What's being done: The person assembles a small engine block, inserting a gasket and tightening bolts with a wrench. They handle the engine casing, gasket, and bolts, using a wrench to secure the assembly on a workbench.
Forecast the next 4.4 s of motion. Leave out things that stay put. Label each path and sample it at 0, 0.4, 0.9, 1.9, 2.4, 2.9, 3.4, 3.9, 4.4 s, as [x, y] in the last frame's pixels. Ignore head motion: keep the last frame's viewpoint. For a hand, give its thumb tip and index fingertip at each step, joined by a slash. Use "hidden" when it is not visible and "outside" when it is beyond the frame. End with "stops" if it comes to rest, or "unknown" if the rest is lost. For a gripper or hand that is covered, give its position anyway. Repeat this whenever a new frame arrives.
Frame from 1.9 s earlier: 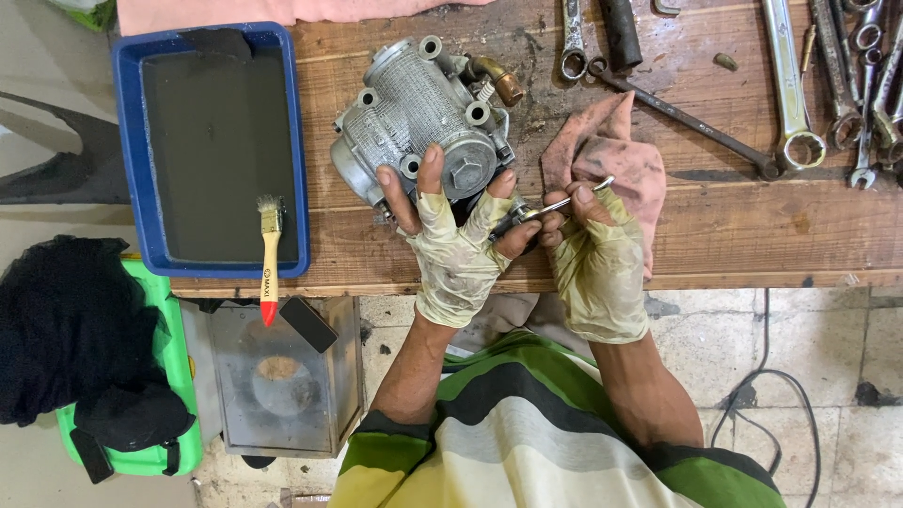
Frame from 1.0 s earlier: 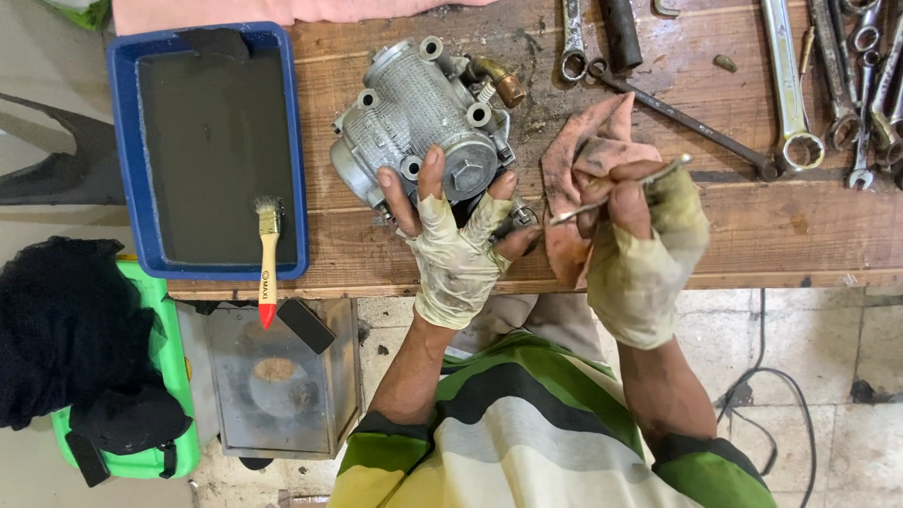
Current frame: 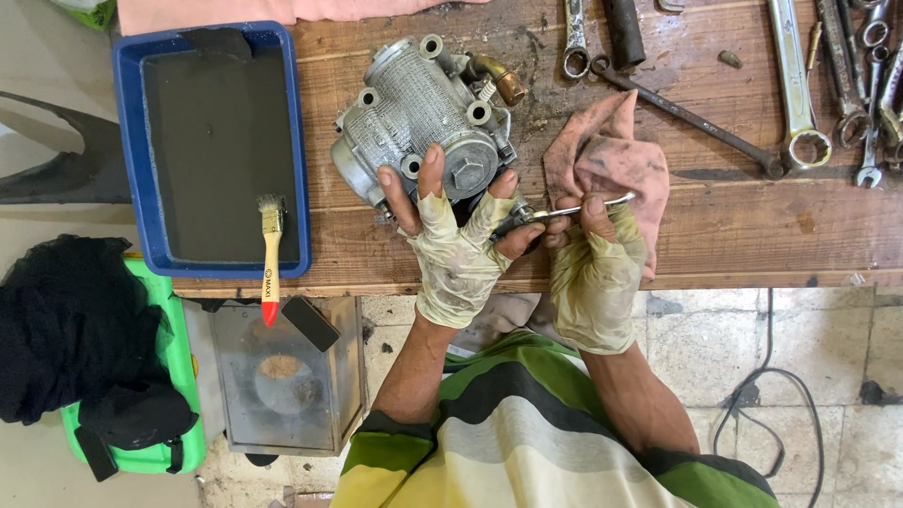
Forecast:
small silver wrench: [578, 207] [577, 207] [564, 208] [615, 193] [583, 201] [576, 209] [573, 208] [585, 185] [612, 195]
right hand: [593, 201]/[588, 202] [588, 203]/[578, 198] [578, 203]/[569, 200] [619, 190]/[619, 182] [592, 198]/[592, 195] [588, 207]/[586, 198] [579, 207]/[579, 204] [562, 187]/[582, 174] [615, 208]/[602, 174]

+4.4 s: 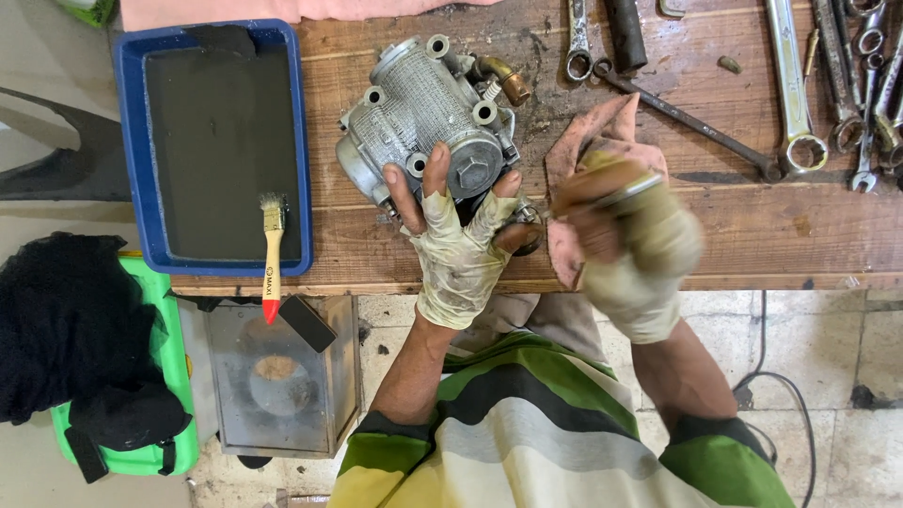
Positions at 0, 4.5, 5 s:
left hand: [535, 229]/[513, 180] [526, 224]/[501, 159] [525, 223]/[498, 160]

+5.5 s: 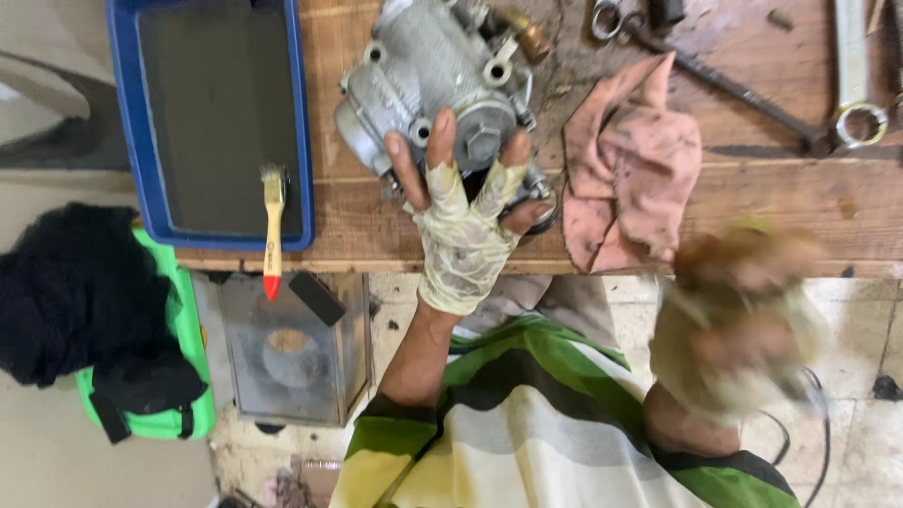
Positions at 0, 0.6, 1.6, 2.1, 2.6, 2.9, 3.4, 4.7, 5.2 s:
small silver wrench: hidden [643, 164] [611, 172] [608, 169] [541, 186] [543, 269] [630, 165] [629, 156] [612, 146]
left hand: [546, 212]/[521, 141] [549, 206]/[540, 145] [557, 209]/[537, 152] [562, 205]/[539, 152] [552, 190]/[531, 151] [554, 191]/[535, 156] [556, 207]/[538, 146] [458, 349]/[478, 337] unknown
right hand: [718, 342]/[713, 325] [642, 163]/[653, 163] [615, 171]/[626, 160] [617, 160]/[636, 141] [535, 192]/[526, 178] [540, 263]/[517, 239] [630, 156]/[637, 153] [630, 140]/[637, 153] [609, 133]/[617, 147]

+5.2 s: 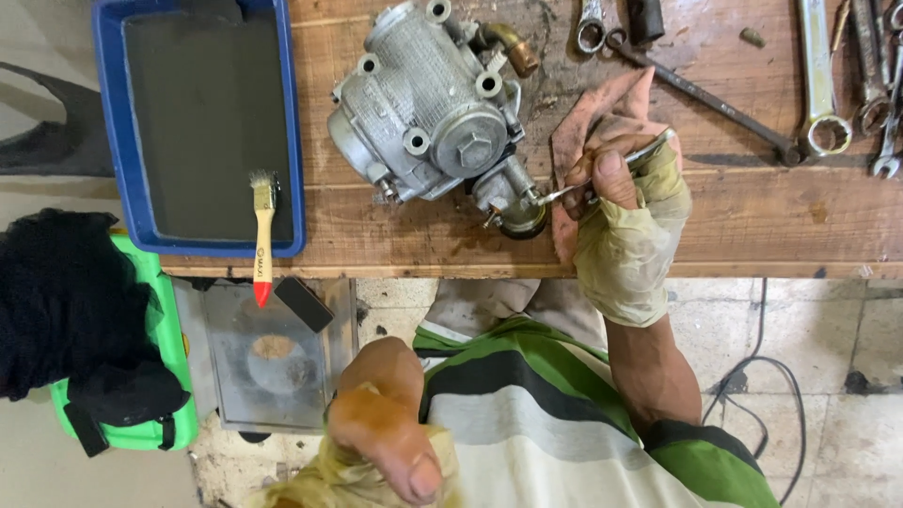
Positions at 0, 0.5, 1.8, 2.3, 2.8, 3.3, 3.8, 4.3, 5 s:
small silver wrench: [604, 169] [621, 181] [615, 174] [595, 174] [579, 193] [644, 175] [605, 176] [596, 178] [619, 185]
right hand: [601, 158]/[609, 170] [624, 170]/[619, 168] [619, 157]/[621, 166] [596, 155]/[614, 157] [554, 183]/[554, 189] [652, 161]/[645, 157] [605, 161]/[598, 173] [578, 168]/[582, 173] [617, 168]/[614, 166]

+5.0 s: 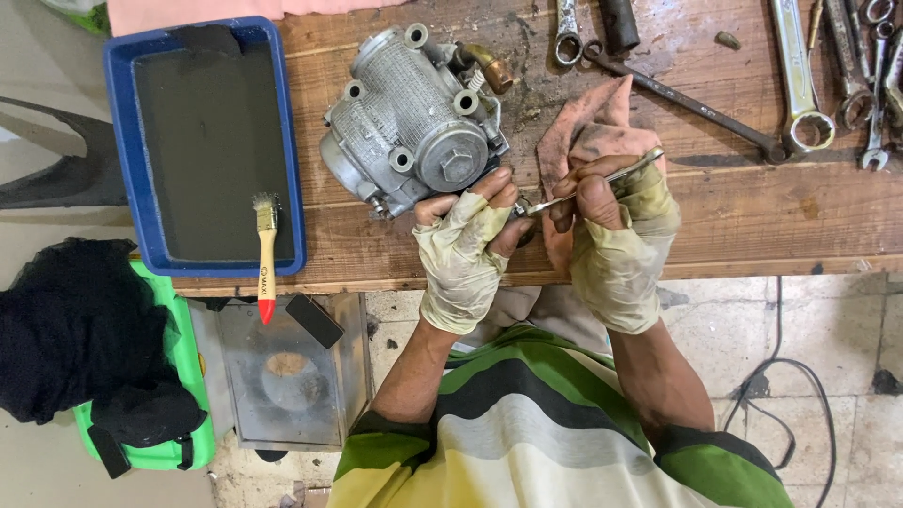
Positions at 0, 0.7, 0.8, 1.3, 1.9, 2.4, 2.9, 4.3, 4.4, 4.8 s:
small silver wrench: [593, 183] [583, 186] [577, 188] [554, 187] [584, 224] [569, 234] [477, 287] [570, 218] [568, 215] [563, 206]
gray metal engine block: [412, 127] [411, 134] [411, 137] [412, 150] [411, 165] [413, 169] [412, 178] [409, 166] stops
left hand: [529, 216]/[517, 188] [527, 220]/[516, 195] [525, 223]/[514, 199] [518, 230]/[511, 212] [517, 246]/[507, 224] [517, 247]/[508, 225] [476, 263]/[466, 255] [519, 243]/[512, 217] stops
right hand: [588, 167]/[587, 165] [528, 214]/[524, 188] [520, 221]/[514, 193] [510, 252]/[489, 224] [570, 224]/[576, 214] [532, 254]/[547, 233] [467, 286]/[459, 276] [570, 225]/[579, 216] [542, 223]/[559, 227] [565, 198]/[563, 200]

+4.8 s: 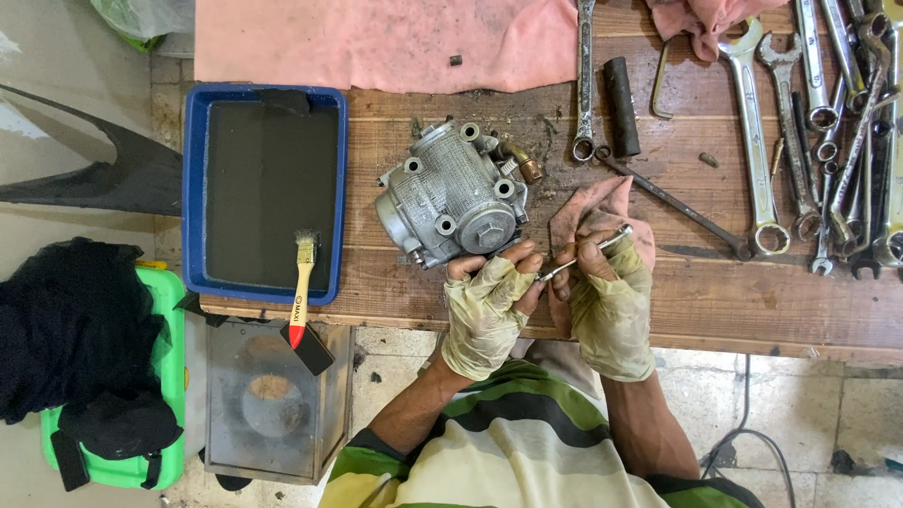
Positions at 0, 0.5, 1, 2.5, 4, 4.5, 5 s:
small silver wrench: [584, 254] [593, 260] [600, 262] [598, 261] [537, 297] [597, 270] [597, 253]
right hand: [588, 247]/[585, 248] [582, 250]/[581, 260] [603, 250]/[599, 261] [594, 251]/[595, 258] [521, 296]/[519, 302] [583, 257]/[585, 264] [600, 244]/[593, 259]

